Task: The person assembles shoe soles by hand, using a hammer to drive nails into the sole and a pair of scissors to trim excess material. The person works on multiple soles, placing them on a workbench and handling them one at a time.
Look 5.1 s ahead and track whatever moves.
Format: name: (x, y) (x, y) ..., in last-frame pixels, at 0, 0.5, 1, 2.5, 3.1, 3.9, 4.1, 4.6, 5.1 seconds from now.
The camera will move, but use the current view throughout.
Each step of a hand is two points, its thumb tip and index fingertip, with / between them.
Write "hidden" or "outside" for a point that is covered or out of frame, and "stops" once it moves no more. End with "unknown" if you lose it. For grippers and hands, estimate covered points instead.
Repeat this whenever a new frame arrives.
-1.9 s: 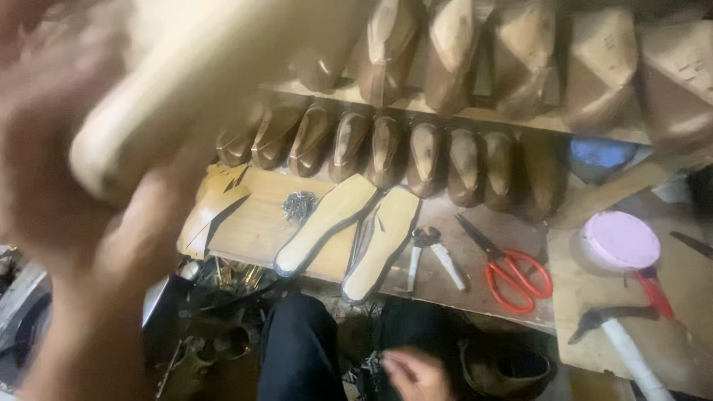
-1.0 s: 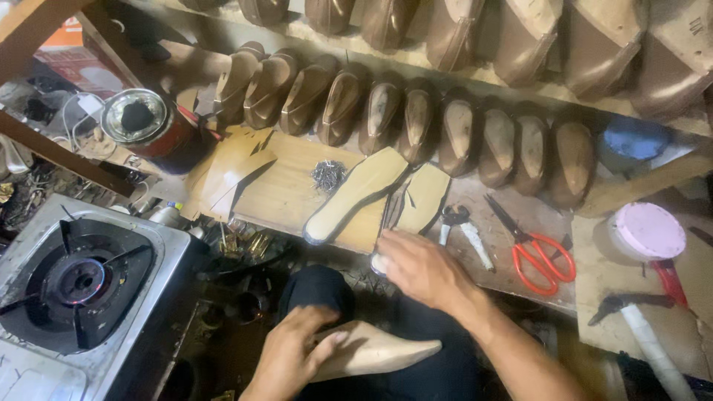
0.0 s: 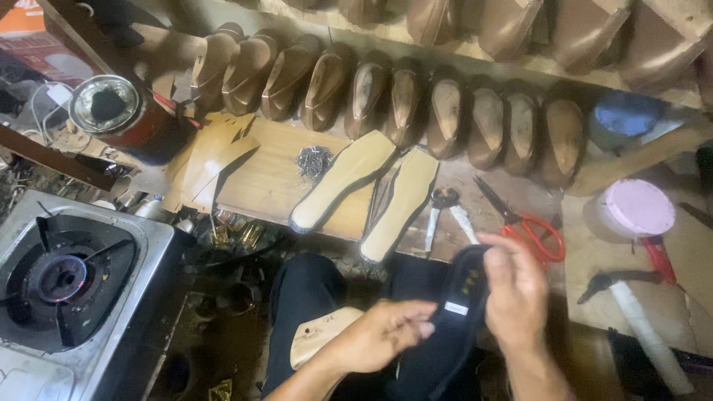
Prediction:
wooden shoe last: (329, 338) (367, 332) (352, 314) (364, 300) (373, 296) (360, 301) (357, 304) (350, 304) (368, 284)
tan and black insole: (451, 323) (457, 315) (475, 269) (380, 295) (384, 294) (365, 323) (362, 324) (358, 325) (375, 299)
left hand: (425, 327)/(440, 307) (380, 308)/(378, 327) (384, 348)/(392, 312) (335, 327)/(324, 281) (342, 307)/(320, 283) (296, 333)/(298, 311) (289, 333)/(293, 311) (289, 329)/(294, 309) (326, 297)/(324, 285)
right hand: (489, 258)/(482, 242) (487, 260)/(475, 254) (535, 245)/(515, 228) (360, 320)/(351, 299) (361, 324)/(349, 305) (429, 319)/(426, 292) (423, 326)/(424, 294) (421, 326)/(420, 298) (391, 220)/(389, 205)

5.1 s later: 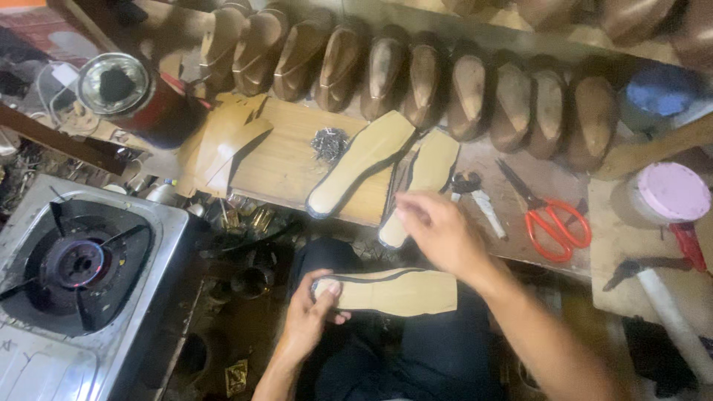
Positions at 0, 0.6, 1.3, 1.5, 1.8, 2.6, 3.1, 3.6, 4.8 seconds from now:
tan and black insole: (385, 293) (394, 293) (395, 292) (397, 292) (400, 288) (412, 282) (412, 279) (390, 285) (393, 283)
hammer with white-wrapped handle: (662, 304) (662, 304) (662, 304) (662, 304) (662, 304) (662, 304) (662, 304) (648, 292) (337, 305)
small metal nail: hidden (351, 126) (331, 248) (322, 278) hidden hidden hidden hidden hidden
left hand: (335, 288)/(333, 276) (341, 286)/(341, 276) (342, 283)/(341, 271) (340, 280)/(341, 270) (338, 279)/(340, 269) (343, 287)/(338, 269) (342, 284)/(337, 267) (340, 272)/(335, 260) (332, 277)/(332, 261)
right hand: (403, 213)/(401, 197) (348, 121)/(351, 125) (334, 245)/(336, 245) (328, 280)/(329, 275) (328, 284)/(331, 278) (322, 292)/(327, 285) (320, 294)/(313, 277) (611, 269)/(634, 271) (358, 324)/(350, 302)

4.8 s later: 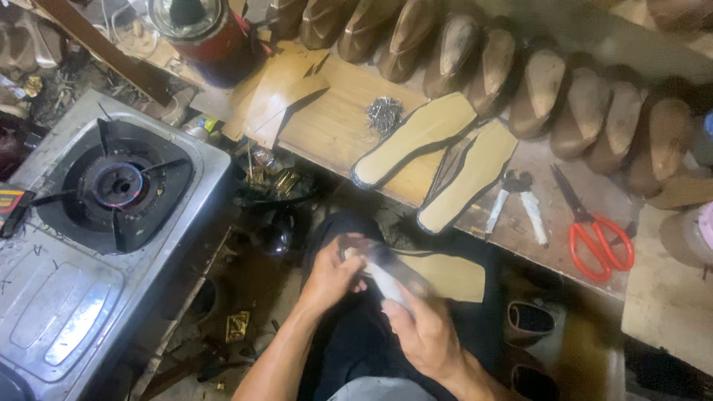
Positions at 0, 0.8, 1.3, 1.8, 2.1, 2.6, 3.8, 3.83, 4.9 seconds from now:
wooden shoe last: hidden hidden (406, 263) (420, 290) (419, 328) (419, 330) hidden hidden hidden
tan and black insole: (421, 274) (421, 276) (411, 276) (430, 308) (428, 330) (421, 333) (433, 326) stops
hammer with white-wrapped handle: (388, 284) (399, 290) (459, 348) (461, 371) stops
left hand: (362, 256)/(363, 241) (361, 257)/(363, 242) (362, 256)/(360, 243) (364, 308)/(363, 288) (389, 353)/(384, 309) (419, 327)/(424, 297) (457, 291)/(443, 283) stops
right hand: (392, 306)/(387, 283) (391, 306)/(390, 287) (460, 380)/(474, 350) (483, 335)/(486, 308) (447, 329)/(448, 310) (426, 336)/(433, 318) (379, 110)/(380, 108) (379, 110)/(380, 109) (392, 108)/(396, 103)

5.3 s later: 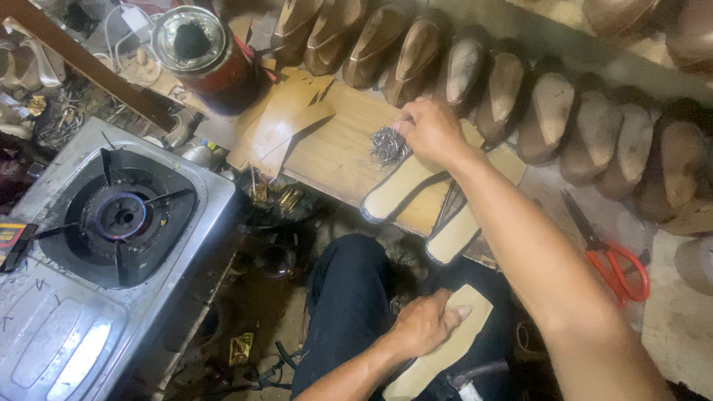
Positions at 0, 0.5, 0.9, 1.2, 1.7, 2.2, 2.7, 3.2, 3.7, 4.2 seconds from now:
tan and black insole: (441, 345) (441, 347) (437, 345) (437, 346) (428, 348) stops
hammer with white-wrapped handle: (468, 388) (468, 388) (468, 388) (468, 388) (468, 388) (468, 388) outside outside (516, 389) (503, 377)
small metal nail: hidden (414, 118) (403, 124) (434, 183) (472, 315) (445, 316) (443, 318) (445, 317) hidden hidden
left hand: (466, 311)/(451, 301) (466, 310)/(451, 299) (462, 309)/(447, 297) (464, 310)/(454, 295) (453, 321)/(453, 302) (448, 323)/(451, 303) (441, 321)/(444, 320) (443, 320)/(444, 318) (451, 334)/(443, 303) (450, 334)/(442, 299)
right hand: (395, 124)/(398, 120) (418, 108)/(415, 112) (410, 121)/(407, 116) (437, 192)/(436, 182) (481, 317)/(474, 311) (451, 320)/(448, 314) outside/(469, 372) outside/(501, 373) (484, 390)/(491, 366) (480, 386)/(490, 349)

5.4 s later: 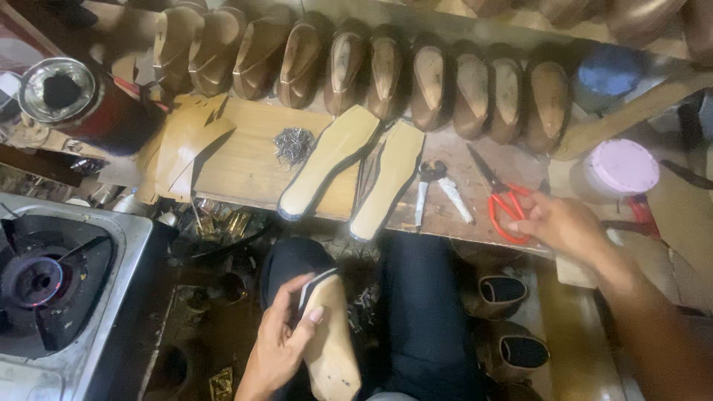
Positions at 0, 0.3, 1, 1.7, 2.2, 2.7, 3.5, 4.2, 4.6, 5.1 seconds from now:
wooden shoe last: (331, 340) (329, 339) (329, 345) (336, 360) (346, 358) (367, 350) (258, 276) (238, 307) (228, 320) (244, 331)
tan and black insole: (312, 292) (312, 287) (313, 276) (319, 291) (332, 291) (357, 281) (282, 244) (263, 270) (259, 281) (269, 293)
red-handled scissors: (504, 197) (506, 204) (384, 345) (393, 349) (393, 337) (408, 293) (388, 311) (392, 346) (398, 352) (392, 354)
left hand: (325, 314)/(322, 283) (322, 306)/(323, 286) (291, 294)/(309, 277) (298, 311)/(315, 294) (316, 312)/(334, 294) (351, 304)/(366, 285) (333, 305)/(328, 278) (318, 332)/(312, 301) (315, 349)/(309, 320) (325, 366)/(315, 328)
right hand: (511, 227)/(528, 208) (513, 226)/(513, 218) (386, 365)/(392, 334) (389, 363)/(404, 355) (388, 354)/(404, 341) (385, 316)/(398, 299) (372, 334)/(375, 317) (384, 356)/(392, 337) (390, 365)/(405, 355) (384, 369)/(399, 355)

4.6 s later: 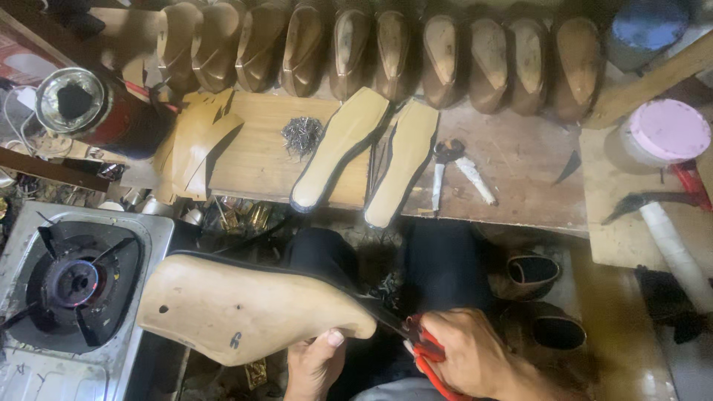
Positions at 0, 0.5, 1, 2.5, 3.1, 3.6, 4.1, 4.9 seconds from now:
wooden shoe last: (251, 309) (268, 319) (273, 310) (352, 365) (362, 377) (358, 369) (367, 348) (369, 239)
tan and black insole: (278, 270) (289, 281) (287, 275) (359, 308) (379, 325) (374, 318) (382, 302) (387, 257)
red-handled scissors: (418, 338) (411, 340) (420, 320) (420, 331) (455, 335) (482, 265) (533, 177) (533, 177)
left hand: (336, 335)/(330, 307) (347, 350)/(337, 314) (351, 352)/(344, 320) (371, 339)/(377, 317) (392, 359)/(394, 342) (388, 351)/(390, 333) (382, 319)/(388, 288) (323, 297)/(317, 266)
right hand: (412, 350)/(427, 340) (405, 354)/(421, 340) (407, 341)/(412, 325) (414, 349)/(416, 319) (464, 354)/(454, 322) (469, 273)/(482, 245) (476, 230)/(484, 211) (442, 187)/(426, 187)

